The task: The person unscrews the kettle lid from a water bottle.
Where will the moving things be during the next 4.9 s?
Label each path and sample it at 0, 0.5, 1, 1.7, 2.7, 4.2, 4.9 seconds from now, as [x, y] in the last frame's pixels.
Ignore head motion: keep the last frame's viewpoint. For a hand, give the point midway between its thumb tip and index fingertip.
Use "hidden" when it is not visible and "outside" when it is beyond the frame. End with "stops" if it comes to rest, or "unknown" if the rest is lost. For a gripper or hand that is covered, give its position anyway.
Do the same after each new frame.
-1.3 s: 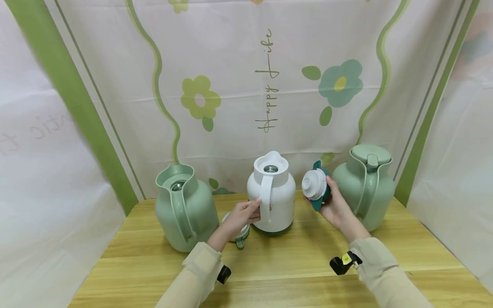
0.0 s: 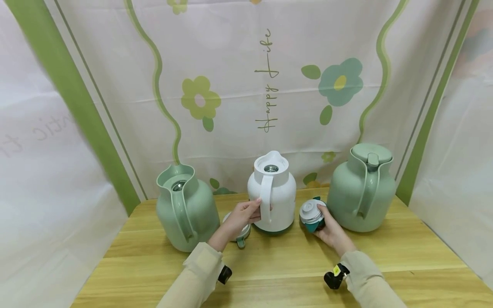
left hand: [266, 203] [265, 203] [265, 203] [258, 195] [301, 207] [360, 188] [366, 192]
right hand: [320, 207] [320, 212] [327, 217] [325, 219] [367, 148] [377, 151] [376, 152]

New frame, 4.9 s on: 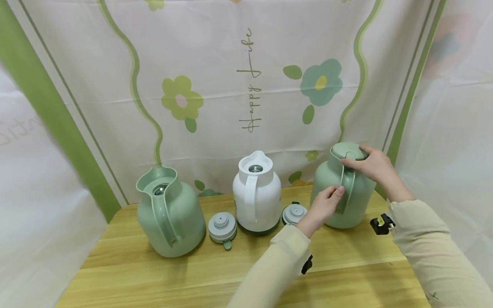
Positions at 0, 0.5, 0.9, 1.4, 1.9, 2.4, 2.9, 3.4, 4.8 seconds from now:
left hand: [347, 189] [346, 188] [347, 190] [345, 198] [342, 199] [342, 199] [342, 200] [342, 200] [342, 190]
right hand: [355, 150] [355, 151] [355, 151] [355, 152] [355, 152] [356, 152] [358, 153] [363, 152] [365, 145]

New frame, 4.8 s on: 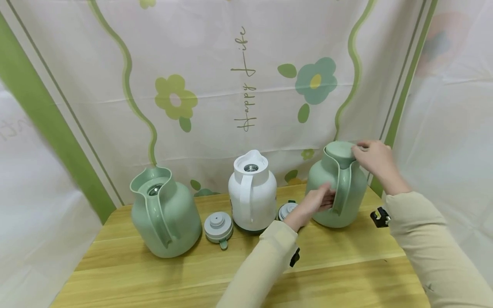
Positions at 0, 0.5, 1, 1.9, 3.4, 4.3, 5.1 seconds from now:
left hand: [337, 188] [340, 189] [342, 191] [343, 193] [343, 192] [343, 192] [344, 196]
right hand: [359, 143] [346, 152] [347, 149] [351, 148] [348, 147] [354, 150] [350, 152]

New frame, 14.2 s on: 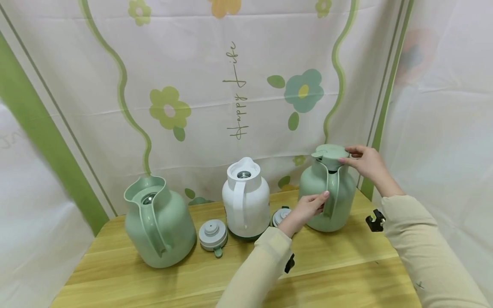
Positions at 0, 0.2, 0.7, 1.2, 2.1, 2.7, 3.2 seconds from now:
right hand: [344, 153] [345, 152] [337, 148] [336, 150] [332, 150] [334, 149] [348, 138]

